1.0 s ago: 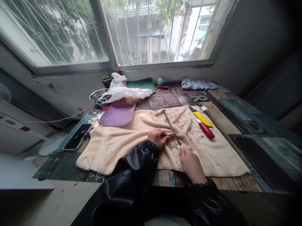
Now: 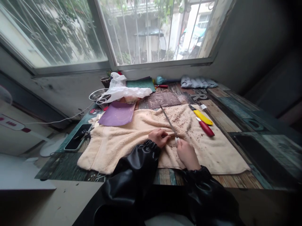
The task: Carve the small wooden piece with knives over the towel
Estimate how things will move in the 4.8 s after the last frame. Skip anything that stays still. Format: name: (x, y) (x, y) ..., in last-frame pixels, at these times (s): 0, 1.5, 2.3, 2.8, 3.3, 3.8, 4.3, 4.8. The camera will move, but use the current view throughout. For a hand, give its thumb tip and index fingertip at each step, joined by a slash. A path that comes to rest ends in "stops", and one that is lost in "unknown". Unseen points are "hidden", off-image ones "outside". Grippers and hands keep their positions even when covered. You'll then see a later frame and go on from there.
left hand: (170, 137)/(167, 136) (170, 136)/(167, 135) (169, 134)/(165, 134) (166, 130)/(164, 131) (167, 132)/(166, 130) (168, 131)/(166, 131) (169, 133)/(167, 133) (169, 134)/(167, 133)

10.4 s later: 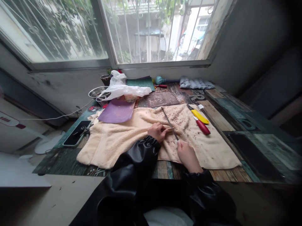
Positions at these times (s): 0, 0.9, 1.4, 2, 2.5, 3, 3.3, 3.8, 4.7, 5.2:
long metal file with white handle: (170, 125) (170, 123) (170, 125) (167, 119) (169, 120) (170, 125) (168, 121) (170, 125) (169, 124) (169, 121)

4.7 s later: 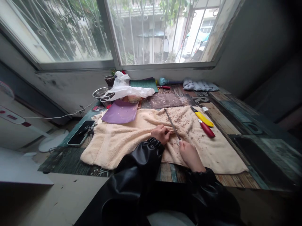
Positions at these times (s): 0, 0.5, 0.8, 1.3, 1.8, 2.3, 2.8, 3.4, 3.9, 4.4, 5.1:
long metal file with white handle: (173, 126) (173, 123) (173, 124) (174, 127) (174, 125) (175, 126) (174, 125) (174, 124) (173, 125) (176, 130) (179, 137)
right hand: (180, 140)/(178, 145) (180, 139)/(178, 144) (181, 141)/(179, 146) (182, 143)/(180, 149) (181, 141)/(179, 146) (180, 141)/(178, 146) (180, 141)/(178, 146) (180, 140)/(178, 145) (181, 141)/(179, 147) (184, 148)/(182, 154) (189, 160)/(189, 169)

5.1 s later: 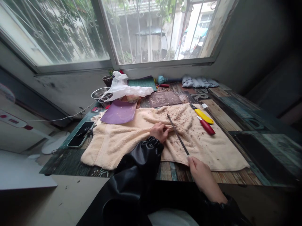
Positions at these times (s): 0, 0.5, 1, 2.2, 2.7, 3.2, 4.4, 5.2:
long metal file with white handle: (178, 136) (179, 136) (177, 131) (171, 123) (178, 134) (179, 137) (172, 122) (171, 122)
right hand: (189, 158)/(189, 168) (189, 159)/(191, 169) (185, 152)/(184, 160) (179, 137)/(177, 142) (188, 157)/(189, 166) (190, 159)/(191, 168) (180, 139)/(178, 144) (180, 137)/(178, 143)

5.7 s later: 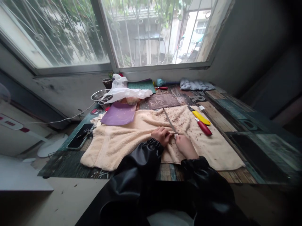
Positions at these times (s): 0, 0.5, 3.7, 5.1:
long metal file with white handle: (170, 122) (172, 126) (201, 119) (198, 119)
left hand: (172, 135)/(169, 135) (172, 133)/(168, 134) (194, 167)/(189, 160) (169, 131)/(169, 136)
right hand: (177, 136)/(176, 141) (181, 142)/(179, 147) (199, 136)/(195, 142) (198, 136)/(194, 142)

